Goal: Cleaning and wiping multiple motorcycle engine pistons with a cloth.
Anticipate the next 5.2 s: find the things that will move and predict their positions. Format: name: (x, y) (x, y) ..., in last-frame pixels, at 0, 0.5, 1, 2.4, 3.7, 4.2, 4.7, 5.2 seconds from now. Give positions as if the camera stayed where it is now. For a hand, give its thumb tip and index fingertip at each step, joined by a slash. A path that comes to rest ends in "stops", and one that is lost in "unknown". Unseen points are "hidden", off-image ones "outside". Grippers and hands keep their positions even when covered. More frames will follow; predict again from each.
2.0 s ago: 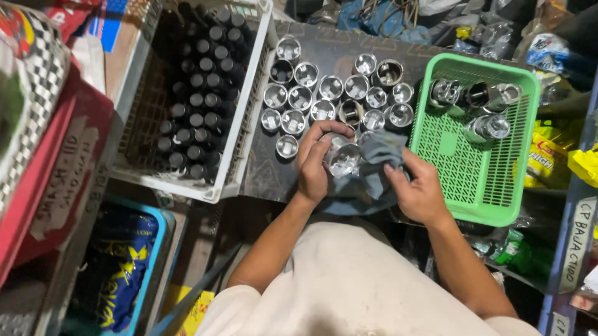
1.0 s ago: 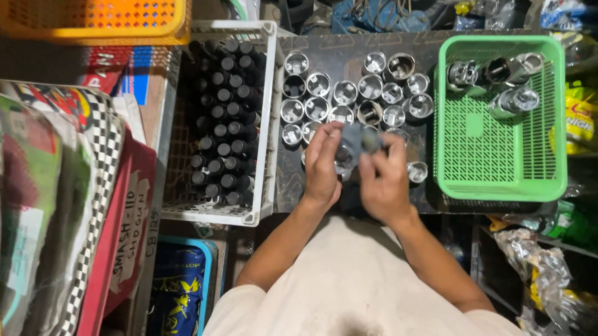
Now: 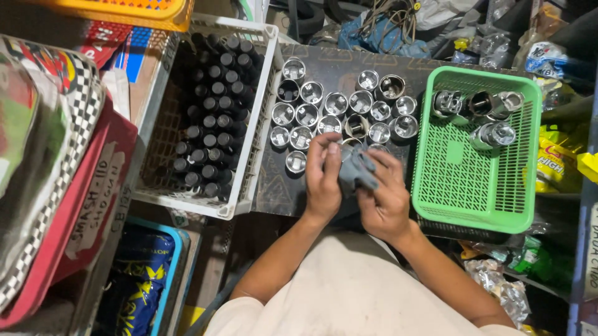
blue-grey wiping cloth: (357, 168) (332, 156) (354, 151) (354, 179) (358, 181) (364, 177) (364, 165) (349, 176)
shiny silver piston: (344, 159) (315, 150) (327, 141) (332, 162) (337, 167) (343, 163) (342, 162) (326, 168)
left hand: (338, 147)/(344, 134) (322, 137)/(324, 122) (341, 153)/(334, 113) (358, 184)/(350, 129) (359, 185)/(356, 135) (364, 170)/(354, 154) (360, 165)/(352, 155) (342, 172)/(336, 160)
right hand: (359, 184)/(349, 167) (335, 168)/(326, 150) (343, 166)/(343, 145) (354, 152)/(354, 139) (339, 165)/(340, 161) (348, 167)/(354, 163) (346, 171)/(352, 147) (326, 181)/(338, 160)

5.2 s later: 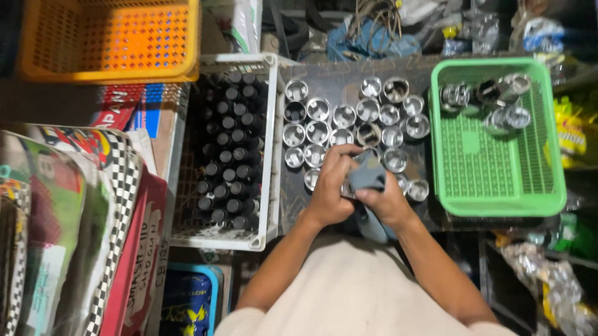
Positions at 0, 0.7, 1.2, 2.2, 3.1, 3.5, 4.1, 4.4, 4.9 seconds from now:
blue-grey wiping cloth: (369, 185) (402, 194) (425, 189) (400, 152) (365, 144) (359, 167) (361, 178) (336, 176) (351, 190)
shiny silver piston: (349, 185) (389, 181) (409, 180) (377, 123) (346, 145) (347, 153) (346, 150) (341, 140) (343, 150)
left hand: (366, 186)/(358, 176) (395, 166)/(391, 147) (390, 191)/(390, 157) (385, 141)/(375, 106) (333, 126)/(353, 133) (345, 135)/(359, 144) (341, 131)/(355, 141) (328, 123)/(347, 135) (342, 135)/(354, 148)
right hand: (348, 194)/(355, 169) (413, 173)/(393, 160) (432, 180)/(406, 173) (390, 169)/(378, 152) (349, 167)/(362, 133) (353, 161)/(369, 141) (353, 168)/(361, 152) (340, 178)/(339, 160) (350, 168)/(357, 159)

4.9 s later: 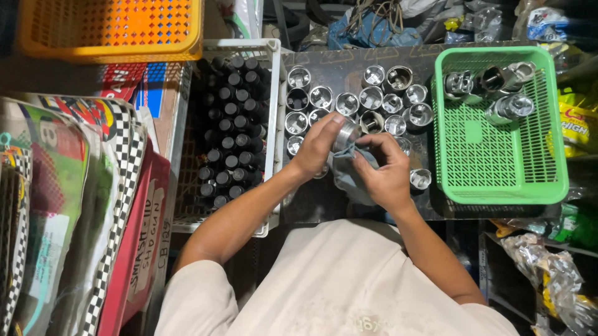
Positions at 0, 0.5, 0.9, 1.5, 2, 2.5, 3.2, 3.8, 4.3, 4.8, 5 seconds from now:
blue-grey wiping cloth: (351, 174) (339, 168) (341, 169) (351, 186) (362, 169) (362, 171) (362, 166) (363, 168) (357, 173) (372, 157) (363, 163)
shiny silver piston: (344, 133) (340, 128) (341, 129) (341, 136) (348, 129) (354, 133) (353, 129) (354, 131) (349, 122) (358, 133) (355, 129)
left hand: (343, 118)/(355, 132) (332, 111)/(350, 126) (332, 110)/(350, 120) (341, 120)/(353, 130) (344, 121)/(359, 103) (355, 141)/(365, 106) (353, 138)/(362, 106) (356, 138)/(363, 106) (340, 122)/(353, 100) (356, 142)/(365, 112) (354, 136)/(365, 111)
right hand: (350, 152)/(358, 143) (341, 154)/(345, 144) (346, 149)/(345, 145) (343, 163)/(352, 153) (364, 141)/(371, 131) (372, 140)/(375, 136) (369, 138)/(373, 134) (375, 133)/(378, 131) (361, 142)/(363, 139) (383, 128)/(384, 126) (370, 138)/(372, 137)

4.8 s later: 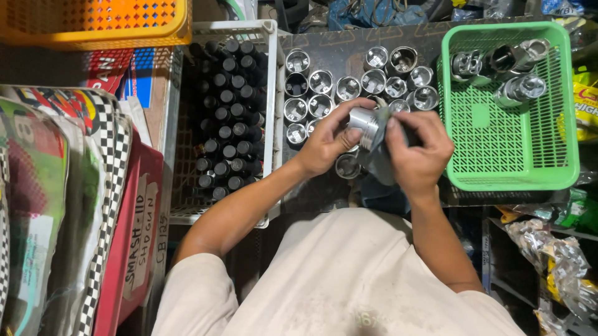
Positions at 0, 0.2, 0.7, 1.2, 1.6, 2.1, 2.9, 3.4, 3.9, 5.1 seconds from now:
blue-grey wiping cloth: (379, 149) (370, 155) (366, 160) (365, 163) (366, 169) (373, 162) (366, 158) (355, 167) (372, 149) (458, 181)
shiny silver piston: (364, 124) (362, 120) (363, 116) (362, 117) (364, 122) (367, 123) (360, 118) (355, 110) (360, 119) (497, 121)
left hand: (363, 134)/(373, 102) (360, 128)/(372, 101) (356, 122)/(369, 93) (357, 129)/(368, 95) (360, 135)/(371, 100) (366, 136)/(375, 101) (361, 130)/(369, 91) (347, 120)/(359, 80) (375, 147)/(372, 96) (485, 146)/(492, 103)
right hand: (391, 119)/(392, 116) (377, 129)/(380, 128) (365, 135)/(377, 129) (370, 137)/(382, 122) (374, 134)/(382, 132) (382, 126)/(390, 126) (384, 124)/(387, 123) (363, 136)/(366, 134) (385, 127)/(374, 102) (489, 147)/(490, 141)

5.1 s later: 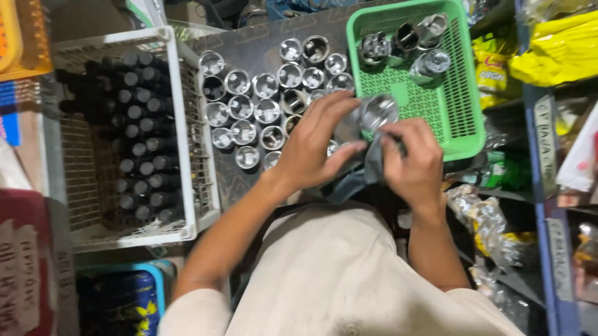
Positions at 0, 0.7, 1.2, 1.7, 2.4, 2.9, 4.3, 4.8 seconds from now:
blue-grey wiping cloth: (360, 175) (387, 145) (356, 163) (318, 169) (345, 145) (335, 166) (297, 179) (282, 178)
shiny silver piston: (376, 114) (389, 75) stops
silver piston with dull grey crown: hidden (322, 126) (313, 128) (283, 145) (315, 143) (311, 151) (265, 174) (250, 172)
left hand: (366, 143)/(359, 101) (369, 131)/(364, 119) (278, 157)/(277, 149) (294, 165)/(275, 130) (337, 159)/(309, 118) (324, 162)/(304, 123) (262, 178)/(291, 143) (234, 163)/(275, 150)
right hand: (383, 136)/(381, 131) (398, 93)/(399, 77) (322, 122)/(324, 118) (320, 135)/(311, 131) (348, 120)/(340, 126) (340, 141)/(333, 137) (284, 166)/(283, 142) (275, 171)/(267, 147)

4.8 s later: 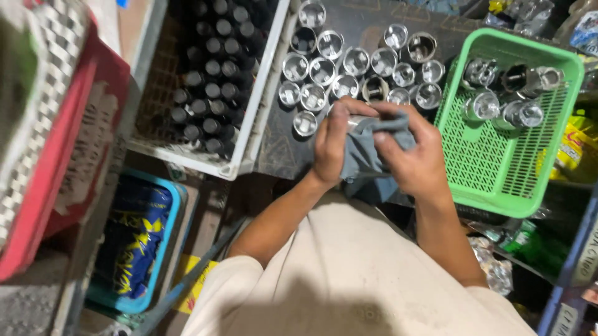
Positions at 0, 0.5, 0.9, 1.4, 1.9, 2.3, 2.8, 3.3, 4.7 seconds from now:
blue-grey wiping cloth: (372, 147) (395, 113) (348, 95) (372, 104) (395, 116) (401, 129) (394, 135) (384, 142) (420, 136)
silver piston with dull grey crown: (356, 125) (323, 103) (326, 112) (349, 121) (367, 123) (372, 125) (374, 122) (369, 123) (406, 117)
left hand: (338, 109)/(377, 118) (301, 68)/(336, 80) (312, 70)/(344, 92) (336, 79)/(367, 99) (354, 89)/(382, 104) (358, 85)/(391, 111) (358, 84)/(390, 106) (352, 89)/(385, 107) (415, 127)/(414, 106)
right hand: (371, 137)/(373, 111) (418, 114)/(417, 89) (342, 127)/(342, 96) (367, 134)/(366, 101) (384, 136)/(380, 110) (388, 156)/(391, 122) (378, 168)/(379, 135) (368, 159)/(369, 133) (434, 144)/(419, 97)

